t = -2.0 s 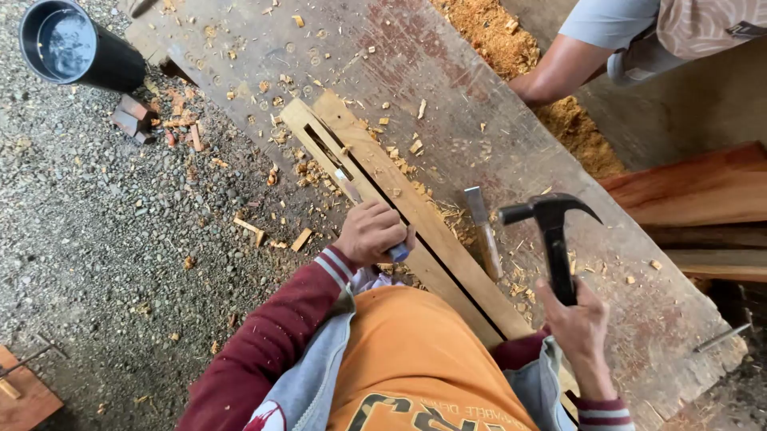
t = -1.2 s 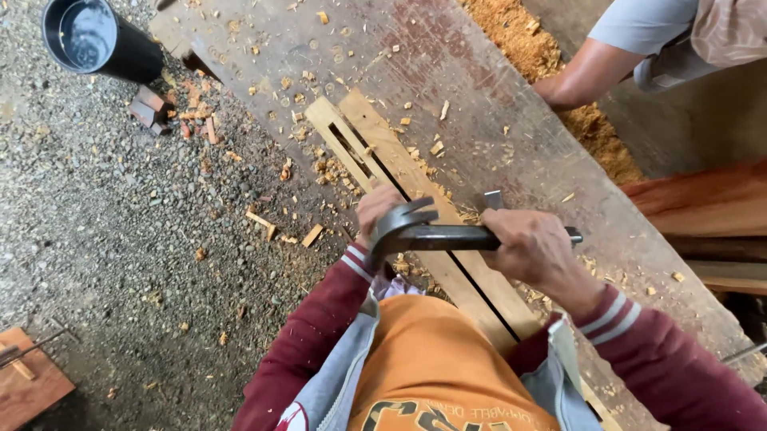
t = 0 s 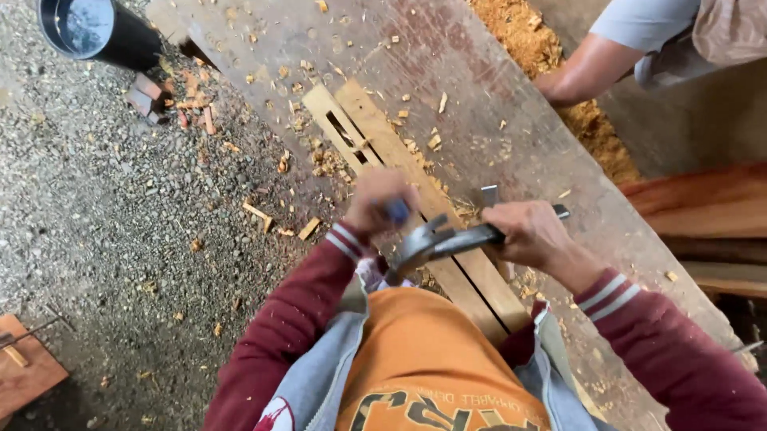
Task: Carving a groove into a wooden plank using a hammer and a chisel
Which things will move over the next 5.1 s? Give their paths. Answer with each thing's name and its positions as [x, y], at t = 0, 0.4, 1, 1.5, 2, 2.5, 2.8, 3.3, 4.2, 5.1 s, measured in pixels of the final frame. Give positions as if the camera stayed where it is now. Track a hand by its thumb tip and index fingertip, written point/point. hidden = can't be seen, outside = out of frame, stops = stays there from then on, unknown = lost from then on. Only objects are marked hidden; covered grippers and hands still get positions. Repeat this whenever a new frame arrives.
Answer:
black claw hammer: [455, 242] [452, 220] [456, 234] [481, 277] [448, 232] [457, 218] [474, 249] [463, 250] [447, 241] [448, 216]
blue-handled chisel: [383, 194] [377, 180] [297, 122] [383, 198] [376, 185] [314, 115] [378, 194] [377, 190] [363, 172] [338, 148]
left hand: [422, 194]/[414, 205] [417, 218]/[412, 218] [298, 89]/[305, 104] [419, 215]/[406, 216] [416, 210]/[407, 209] [317, 85]/[330, 108] [416, 208]/[403, 210] [416, 205]/[401, 207] [392, 169]/[382, 184] [355, 133]/[352, 144]
right hand: [489, 246]/[493, 233] [487, 210]/[489, 200] [489, 217]/[511, 233] [474, 231]/[492, 235] [483, 234]/[484, 221] [491, 212]/[504, 215] [489, 231]/[496, 223] [482, 221]/[483, 218] [459, 211]/[464, 207] [486, 242]/[487, 232]

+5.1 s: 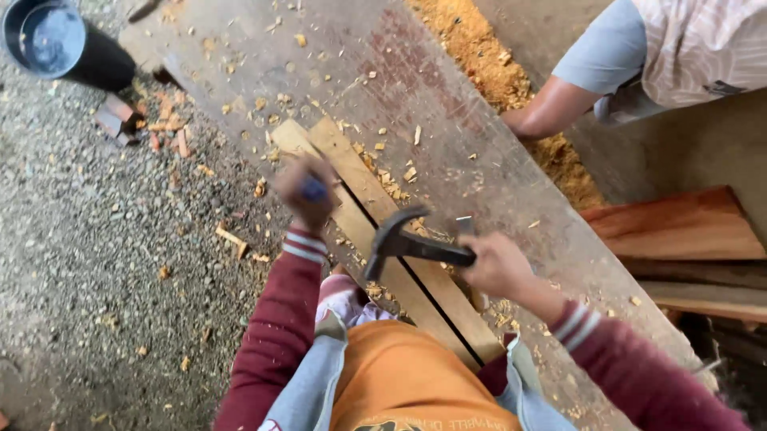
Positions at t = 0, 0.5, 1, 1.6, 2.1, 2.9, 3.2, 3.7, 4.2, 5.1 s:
black claw hammer: [422, 247] [447, 300] [448, 293] [465, 280] [457, 299] [449, 262] [429, 235] [414, 219] [427, 230] [468, 291]
blue-handled chisel: [310, 183] [247, 141] [236, 150] [355, 218] [364, 229] [357, 227] [348, 215] [331, 196] [331, 198] [299, 174]
left hand: [327, 169]/[324, 178] [246, 93]/[248, 118] [233, 105]/[227, 114] [405, 249]/[395, 244] [396, 230]/[381, 249] [396, 236]/[381, 243] [387, 228]/[377, 237] [363, 213]/[357, 219] [359, 200]/[352, 209] [297, 155]/[300, 180]
right hand: [459, 273]/[460, 262] [457, 316]/[470, 320] [465, 314]/[477, 316] [482, 315]/[490, 298] [478, 283]/[488, 287] [446, 233]/[459, 229] [451, 224]/[459, 216] [441, 206]/[447, 204] [430, 213]/[433, 208] [507, 305]/[515, 306]

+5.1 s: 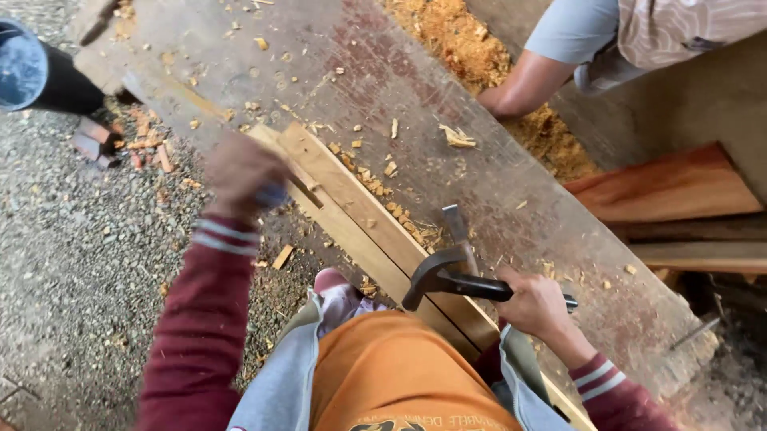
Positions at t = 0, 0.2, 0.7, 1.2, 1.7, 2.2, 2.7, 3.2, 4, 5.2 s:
black claw hammer: [461, 284] [464, 273] [467, 256] [431, 242] [316, 165] [392, 184] [394, 197] [406, 189] [383, 156] hidden
blue-handled chisel: [271, 189] [55, 109] [192, 140] [252, 152] [265, 173] [239, 138] [244, 116] [221, 121] [232, 123] [245, 126]
left hand: [265, 171]/[274, 195] [13, 75]/[50, 78] [144, 112]/[177, 130] [264, 127]/[266, 140] [304, 182]/[298, 191] [230, 90]/[242, 119] [184, 77]/[223, 67] [140, 63]/[199, 99] [225, 92]/[197, 93] [241, 93]/[247, 112]
right hand: [501, 294]/[509, 294] [492, 289]/[494, 279] [495, 276]/[498, 274] [456, 279]/[463, 252] [347, 208]/[378, 207] [407, 223]/[428, 239] [403, 234]/[406, 241] [414, 227]/[418, 214] [415, 222]/[434, 228] unknown

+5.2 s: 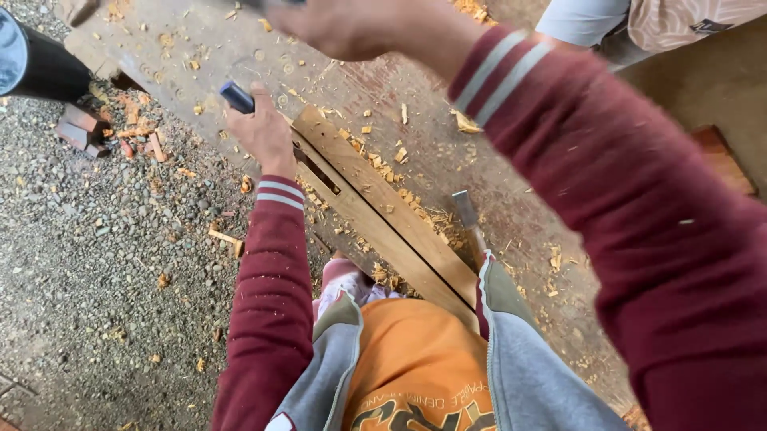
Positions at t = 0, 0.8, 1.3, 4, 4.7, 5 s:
black claw hammer: hidden hidden outside [303, 4] [463, 191] [466, 214]
blue-handled chisel: [258, 117] [266, 126] [273, 131] [272, 128] [364, 218] [284, 173]
left hand: [253, 82]/[260, 102] [264, 92]/[266, 106] [268, 99]/[273, 111] [273, 101]/[267, 115] [405, 230]/[397, 228] [328, 158]/[277, 149]

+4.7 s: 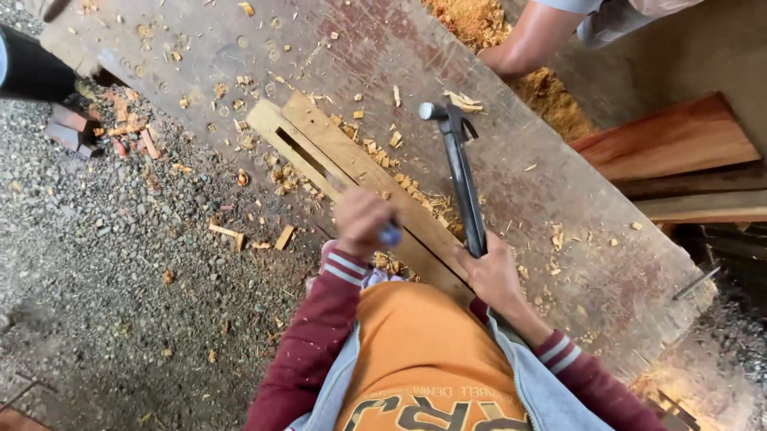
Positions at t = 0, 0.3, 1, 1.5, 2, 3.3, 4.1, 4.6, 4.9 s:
black claw hammer: [463, 177] [467, 201] [463, 209] [462, 198] [390, 205] [447, 185] [492, 203] [475, 185] [445, 185]
blue-handled chisel: [363, 210] [277, 169] [264, 179] [290, 178] [322, 200] [287, 140] [322, 187] [272, 188] [297, 202]
left hand: [405, 221]/[397, 219] [321, 152]/[267, 145] [214, 142]/[257, 159] [272, 135]/[295, 147] [338, 155]/[329, 157] [301, 104]/[294, 117] [339, 156]/[345, 176] [229, 157]/[247, 174] [294, 169]/[305, 201]
right hand: [461, 243]/[473, 245] [459, 272]/[476, 277] [472, 276]/[488, 286] [473, 271]/[493, 288] [478, 266]/[482, 222] [485, 254]/[515, 276] [496, 267]/[509, 305] [487, 254]/[498, 291] [480, 255]/[499, 262]

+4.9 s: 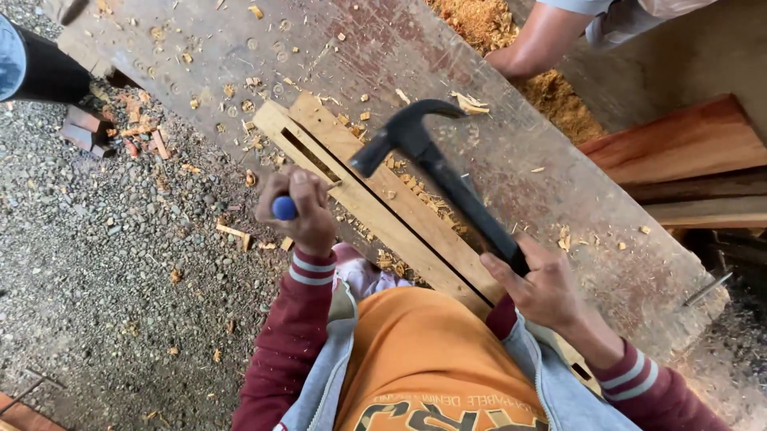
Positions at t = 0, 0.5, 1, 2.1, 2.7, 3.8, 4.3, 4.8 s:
black claw hammer: [451, 183] [356, 233] [382, 189] [425, 185] [463, 185] hidden hidden [263, 73]
blue-handled chisel: [302, 199] [323, 201] [310, 199] [269, 140] [272, 145] [259, 118] [269, 124] [271, 125]
left hand: [299, 166]/[310, 198] [292, 173]/[301, 197] [312, 179]/[307, 180] [271, 112]/[285, 120] [273, 114]/[277, 137] [257, 80]/[254, 93] [266, 89]/[262, 103] [268, 80]/[265, 90]
right hand: [485, 254]/[504, 260] [457, 265]/[479, 239] [465, 247]/[502, 234] [470, 240]/[500, 262] [485, 246]/[502, 277] unknown

